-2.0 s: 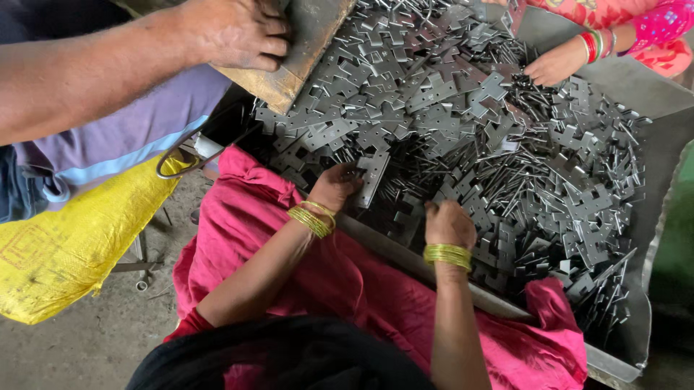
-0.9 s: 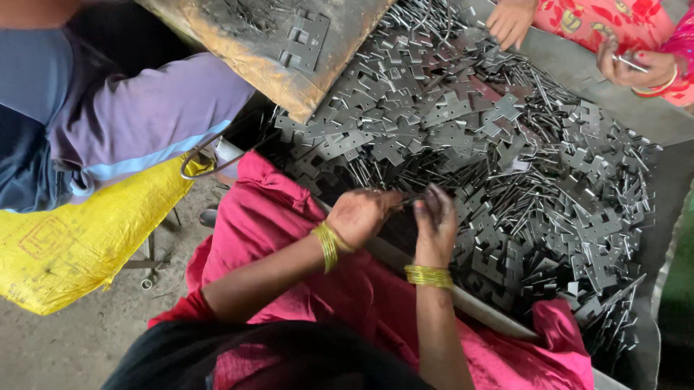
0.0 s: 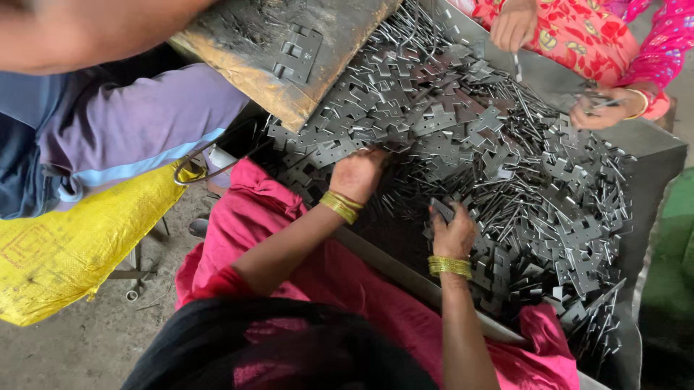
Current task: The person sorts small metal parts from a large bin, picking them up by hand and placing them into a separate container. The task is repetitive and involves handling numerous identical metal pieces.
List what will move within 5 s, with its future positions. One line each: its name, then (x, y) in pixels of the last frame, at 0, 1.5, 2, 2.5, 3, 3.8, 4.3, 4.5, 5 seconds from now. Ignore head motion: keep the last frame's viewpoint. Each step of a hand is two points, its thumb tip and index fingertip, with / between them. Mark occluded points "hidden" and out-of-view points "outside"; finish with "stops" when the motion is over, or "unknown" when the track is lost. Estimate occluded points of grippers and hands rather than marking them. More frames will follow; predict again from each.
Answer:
steel hinge: (442, 210) (410, 235) (412, 221) (393, 194) (283, 40) stops
steel hinge: hidden hidden hidden hidden (452, 226) (475, 219) (489, 215) (453, 226) (408, 231)
left hand: (381, 165)/(381, 159) (380, 205)/(385, 196) (399, 234)/(403, 212) (387, 189)/(390, 173) (367, 143)/(364, 107) (365, 161)/(370, 149) (377, 172)/(378, 162) (380, 169)/(383, 161) (406, 221)/(398, 193)
right hand: (433, 209)/(443, 200) (433, 216)/(422, 214) (430, 210)/(421, 210) (468, 250)/(481, 241) (432, 228)/(442, 224) (376, 196)/(395, 195) (465, 208)/(468, 208) (461, 209)/(457, 206) (423, 215)/(409, 215)

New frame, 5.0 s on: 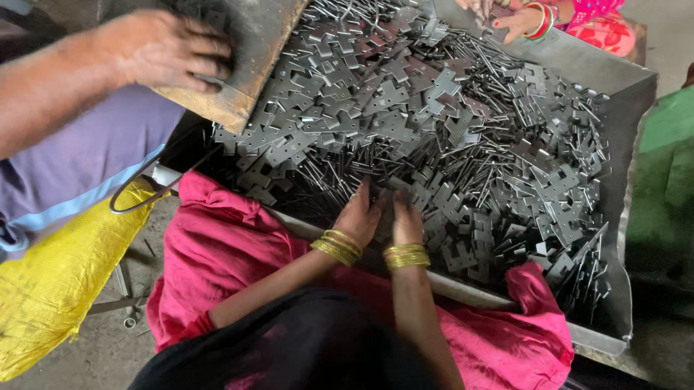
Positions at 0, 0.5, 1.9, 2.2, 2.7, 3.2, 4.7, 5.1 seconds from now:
steel hinge: (385, 211) (344, 189) hidden hidden hidden hidden hidden hidden
steel hinge: hidden hidden hidden (439, 192) (454, 178) (386, 205) (218, 1) (201, 4)
steel hinge: hidden hidden hidden hidden hidden hidden (463, 183) (425, 212)
left hand: (380, 202)/(368, 175) (341, 186)/(341, 172) (406, 132)/(410, 120) (350, 163)/(356, 143) (316, 187)/(313, 170) (371, 211)/(362, 185) (263, 45)/(230, 11) (382, 127)/(385, 114)
right hand: (398, 192)/(386, 194) (451, 216)/(465, 197) (400, 192)/(408, 190) (418, 191)/(423, 188) (427, 172)/(435, 171) (409, 184)/(389, 182) (450, 173)/(458, 171) (441, 198)/(435, 190)

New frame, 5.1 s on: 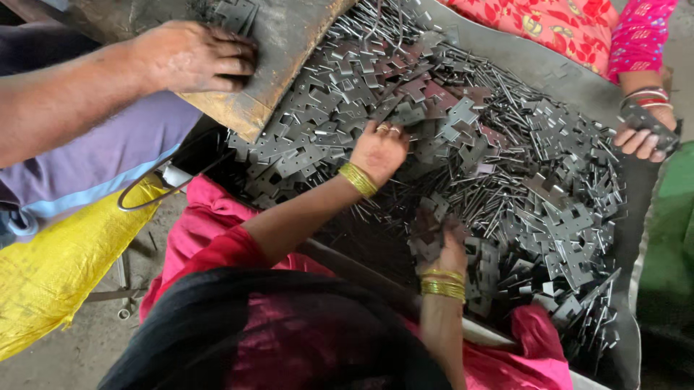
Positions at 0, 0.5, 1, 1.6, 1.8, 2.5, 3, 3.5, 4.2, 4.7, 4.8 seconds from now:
steel hinge: (432, 236) (402, 234) (374, 212) (295, 98) (257, 27) (249, 40) (249, 40) (249, 40) (249, 40) hidden hidden
steel hinge: hidden hidden hidden (392, 215) (393, 228) (404, 184) (415, 204) (469, 255) (405, 246) (391, 222) (380, 216)
left hand: (397, 147)/(401, 134) (386, 211)/(403, 213) (366, 218)/(365, 202) (293, 104)/(285, 93) (256, 39)/(241, 15) (310, 170)/(315, 157) (376, 156)/(377, 143) (369, 195)/(370, 190) (365, 195)/(380, 178) (381, 231)/(365, 188) (378, 227)/(366, 195)
right hand: (450, 223)/(444, 214) (424, 218)/(411, 212) (396, 206)/(392, 205) (413, 222)/(409, 213) (408, 224)/(411, 209) (388, 180)/(392, 182) (407, 211)/(420, 207) (479, 235)/(474, 230) (415, 235)/(413, 223) (400, 210)/(392, 210) (400, 204)/(389, 210)

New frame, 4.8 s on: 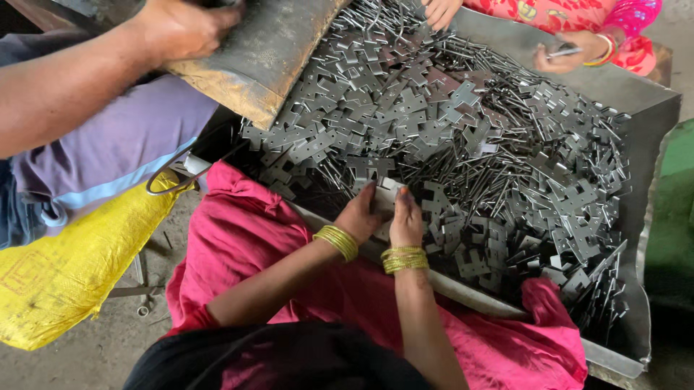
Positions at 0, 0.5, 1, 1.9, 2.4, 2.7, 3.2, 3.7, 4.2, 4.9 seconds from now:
steel hinge: (388, 200) (362, 193) (254, 24) (235, 46) stops
steel hinge: hidden (419, 202) (414, 201) (464, 192) (423, 217) (421, 222) (391, 213) (373, 196) (290, 24) (273, 29)
left hand: (386, 213)/(374, 183) (364, 201)/(362, 182) (262, 46)/(236, 14) (368, 191)/(369, 184) (370, 198)/(381, 183) (352, 192)/(362, 181) (375, 213)/(373, 192) (362, 203)/(364, 184) (285, 31)/(277, 9) (393, 205)/(405, 196)
right hand: (407, 191)/(397, 198) (415, 212)/(421, 201) (406, 213)/(435, 189) (449, 182)/(461, 183) (431, 197)/(428, 192) (418, 205)/(416, 202) (403, 195)/(395, 197) (443, 237)/(464, 232) (452, 235)/(476, 226) (441, 205)/(446, 205)

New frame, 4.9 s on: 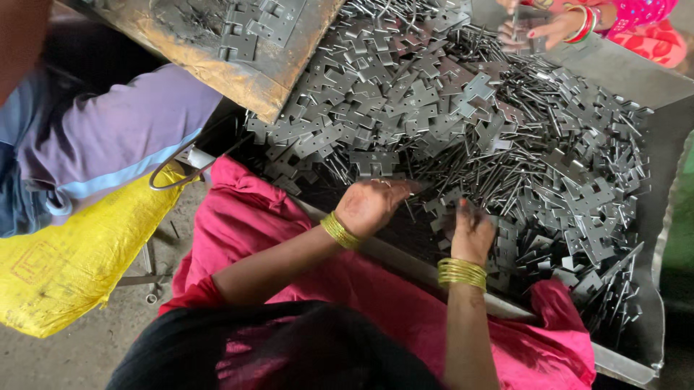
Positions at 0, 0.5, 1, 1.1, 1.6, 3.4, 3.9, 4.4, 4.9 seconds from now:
steel hinge: (458, 219) (423, 197) (472, 218) (445, 218) (416, 218) hidden (288, 7) hidden hidden
steel hinge: hidden hidden hidden hidden hidden (435, 232) (426, 222) (472, 216) (413, 220)
left hand: (401, 201)/(414, 191) (357, 182)/(361, 175) (364, 161)/(362, 145) (357, 162)/(353, 148) (400, 215)/(413, 211) (316, 41)/(302, 2) (401, 165)/(397, 157) (379, 191)/(374, 179) (376, 174)/(377, 164)
right hand: (450, 201)/(455, 200) (418, 209)/(429, 200) (485, 199)/(482, 201) (454, 201)/(454, 198) (443, 188)/(418, 186) (434, 241)/(442, 234) (424, 213)/(429, 208) (474, 205)/(470, 201) (432, 197)/(422, 189)

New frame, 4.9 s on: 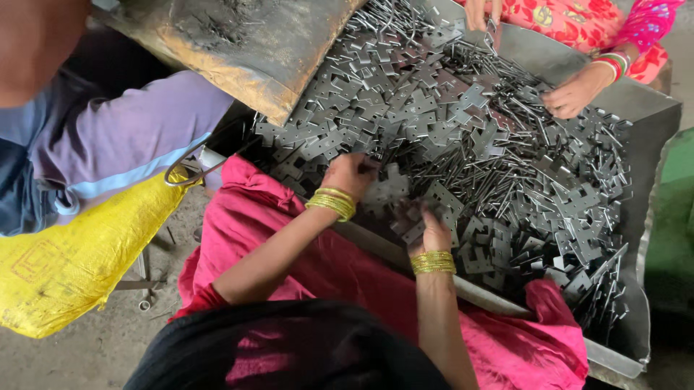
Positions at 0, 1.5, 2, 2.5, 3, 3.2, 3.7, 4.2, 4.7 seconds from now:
steel hinge: (412, 224) (284, 32) (259, 41) stops
steel hinge: hidden hidden (453, 237) (414, 225) (395, 212) (374, 191) (361, 168) (317, 97) (260, 7)
steel hinge leaf: hidden hidden hidden hidden hidden hidden (419, 215) (447, 231) (432, 230)
left hand: (376, 180)/(377, 171) (283, 51)/(268, 23) (405, 193)/(410, 172) (381, 170)/(376, 152) (388, 212)/(384, 190) (366, 195)/(362, 175) (351, 166)/(346, 151) (278, 10)/outside (426, 169)/(424, 166)
right hand: (429, 202)/(420, 195) (422, 185)/(437, 193) (467, 222)/(461, 216) (429, 204)/(417, 198) (414, 202)/(418, 206) (435, 230)/(455, 232) (419, 232)/(419, 214) (447, 211)/(442, 208) (452, 215)/(449, 209)

